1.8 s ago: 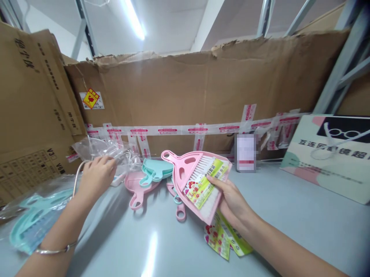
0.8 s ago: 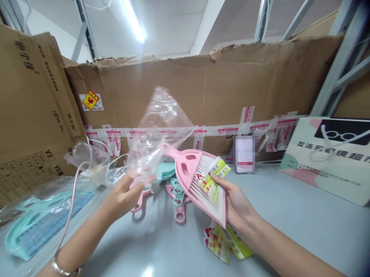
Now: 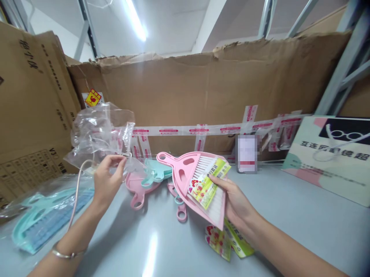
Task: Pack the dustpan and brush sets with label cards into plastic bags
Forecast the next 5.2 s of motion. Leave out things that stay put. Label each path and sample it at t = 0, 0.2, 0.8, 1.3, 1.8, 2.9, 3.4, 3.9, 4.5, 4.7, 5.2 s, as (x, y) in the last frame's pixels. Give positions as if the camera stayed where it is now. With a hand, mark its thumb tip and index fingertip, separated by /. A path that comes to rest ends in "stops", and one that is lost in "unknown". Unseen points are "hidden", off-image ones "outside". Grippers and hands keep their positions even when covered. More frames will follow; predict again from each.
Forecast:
pink dustpan and brush set with label card: (198, 183) (198, 182) (219, 163) (222, 182) (219, 182) (217, 188) (212, 190) (207, 197) (198, 194) (195, 196) (192, 194)
clear plastic bag: (104, 137) (106, 151) (136, 156) (161, 233) (159, 246) (153, 183) (164, 204) (164, 188) (172, 171) (174, 172) (180, 176)
left hand: (127, 161)/(124, 158) (113, 155)/(111, 155) (116, 158)/(115, 154) (130, 173)/(138, 176) (159, 195)/(161, 200) (141, 167)/(140, 174) (154, 178)/(159, 180) (159, 181)/(165, 180) (154, 189)/(163, 169) (171, 186)/(169, 175) (184, 202)/(181, 187)
right hand: (206, 177)/(203, 170) (207, 176)/(203, 169) (228, 163)/(224, 154) (228, 175)/(222, 170) (226, 176)/(220, 170) (223, 178)/(224, 177) (217, 183)/(219, 181) (212, 184)/(210, 181) (207, 188)/(205, 184) (205, 190)/(201, 185) (205, 191)/(204, 182)

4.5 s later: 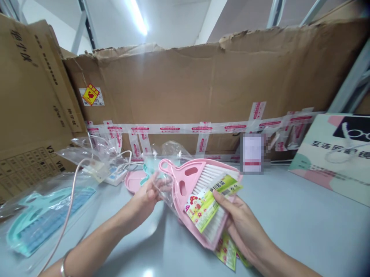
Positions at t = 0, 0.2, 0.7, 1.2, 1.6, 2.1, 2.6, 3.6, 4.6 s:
pink dustpan and brush set with label card: (201, 197) (198, 200) (194, 197) (191, 204) (191, 202) (190, 199) (188, 198) (187, 180) (187, 177)
clear plastic bag: (173, 175) (176, 175) (183, 179) (184, 187) (188, 190) (188, 191) (187, 193) (187, 184) (187, 179)
left hand: (153, 193)/(164, 169) (173, 189)/(170, 175) (186, 206)/(183, 188) (177, 195)/(178, 190) (184, 211)/(179, 186) (179, 200)/(177, 191) (174, 192)/(176, 186) (177, 195)/(171, 196) (168, 189)/(162, 177)
right hand: (212, 192)/(209, 186) (209, 194)/(205, 187) (209, 195)/(208, 184) (208, 196)/(199, 191) (208, 194)/(204, 185) (208, 191)/(203, 183) (208, 192)/(205, 183) (209, 195)/(205, 188) (216, 187)/(223, 169)

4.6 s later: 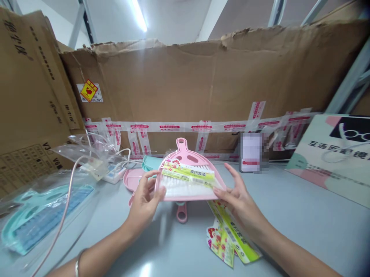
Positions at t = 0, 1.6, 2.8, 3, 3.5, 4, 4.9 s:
pink dustpan and brush set with label card: (187, 175) (308, 205) stops
clear plastic bag: (187, 176) (308, 209) stops
teal dustpan: (151, 163) (151, 163) (167, 222) (166, 238) (180, 211) (194, 230) (174, 197)
teal brush with blue bristles: hidden (192, 178) (207, 216) (199, 235) (185, 212) (192, 226) (174, 194)
left hand: (167, 187)/(161, 175) (118, 158)/(109, 141) (147, 174)/(152, 175) (164, 182)/(167, 177) (177, 202)/(174, 179) (179, 202)/(184, 188) (160, 178)/(161, 171)

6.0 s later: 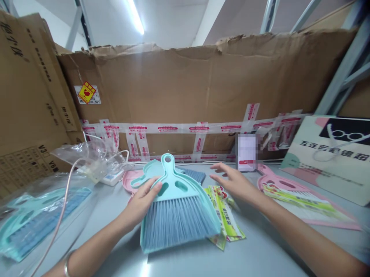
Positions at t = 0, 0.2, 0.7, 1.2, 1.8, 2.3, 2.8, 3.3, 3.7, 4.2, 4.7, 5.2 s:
teal dustpan: (177, 208) (191, 231) (192, 234) (183, 217) (169, 191) (169, 192) (169, 193) (169, 193) (169, 193) (172, 186) (174, 187) (182, 190)
teal brush with blue bristles: (176, 205) (189, 225) (191, 228) (181, 212) (167, 188) (168, 189) (168, 189) (168, 190) (168, 190) (169, 177) (169, 177) (176, 178)
yellow-green label card: (225, 214) (225, 214) (225, 214) (225, 214) (226, 211) (215, 183) (221, 217) (222, 212) (227, 190) (191, 186) (184, 189) (189, 187)
left hand: (162, 182)/(166, 177) (176, 198)/(182, 189) (182, 206)/(185, 195) (170, 188)/(172, 182) (150, 171)/(151, 167) (151, 173)/(152, 167) (151, 173)/(153, 167) (153, 173)/(154, 169) (152, 173)/(153, 168) (160, 181)/(156, 171) (170, 188)/(155, 171) (130, 165)/(124, 152)
right hand: (211, 177)/(208, 173) (195, 186)/(189, 181) (186, 196)/(189, 194) (208, 183)/(211, 186) (215, 200)/(218, 191) (216, 169)/(215, 166) (230, 217)/(216, 196) (231, 204)/(220, 197) (223, 183)/(225, 182) (189, 191)/(195, 196) (187, 193)/(200, 200) (193, 188)/(191, 185)

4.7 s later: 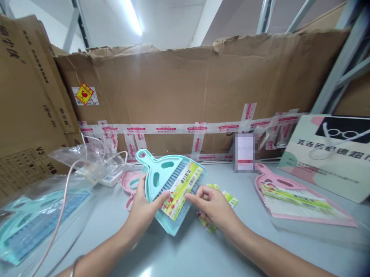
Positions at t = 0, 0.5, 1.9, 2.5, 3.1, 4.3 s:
teal dustpan: (172, 188) (181, 190) (202, 191) (183, 197) (174, 194) (181, 190)
teal brush with blue bristles: (168, 177) (175, 178) (192, 187) (178, 186) (172, 187) (181, 184)
yellow-green label card: (182, 189) (187, 187) (204, 181) (192, 193) (177, 197) (180, 188)
clear plastic bag: (77, 156) (77, 156) (139, 162) (165, 177) (168, 169) (181, 180)
left hand: (169, 189)/(153, 172) (128, 166)/(122, 153) (116, 158)/(117, 154) (176, 198)/(169, 179) (164, 193)/(157, 170) (167, 188)/(165, 182)
right hand: (185, 193)/(199, 200) (191, 188)/(189, 185) (208, 178)/(204, 174) (193, 193)/(190, 186) (193, 191)/(193, 187) (194, 188)/(190, 186)

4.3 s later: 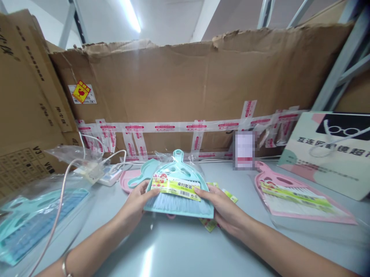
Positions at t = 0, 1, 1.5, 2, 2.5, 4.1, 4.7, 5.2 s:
teal dustpan: (179, 189) (175, 179) (176, 170) (176, 170) (178, 172) (303, 199) stops
teal brush with blue bristles: (179, 183) (175, 176) (175, 163) (176, 164) (178, 167) (297, 193) stops
yellow-green label card: (178, 187) (176, 176) (179, 172) (177, 182) (178, 186) (307, 204) stops
clear plastic bag: (179, 178) (176, 180) (176, 178) (177, 174) (178, 174) (305, 206) stops
teal dustpan: (147, 171) (147, 171) (147, 171) (147, 171) (147, 171) (157, 165) (190, 189) (150, 167)
left hand: (164, 187)/(163, 181) (163, 185)/(157, 179) (166, 202)/(160, 175) (156, 187)/(158, 187) (156, 187)/(156, 186) (150, 181)/(155, 184) (151, 181)/(154, 172) (134, 168)/(131, 159)
right hand: (192, 186)/(189, 185) (192, 186)/(190, 184) (198, 180)/(201, 188) (202, 179)/(209, 162) (198, 182)/(198, 177) (282, 164)/(279, 155) (209, 168)/(211, 171) (190, 188)/(185, 179)

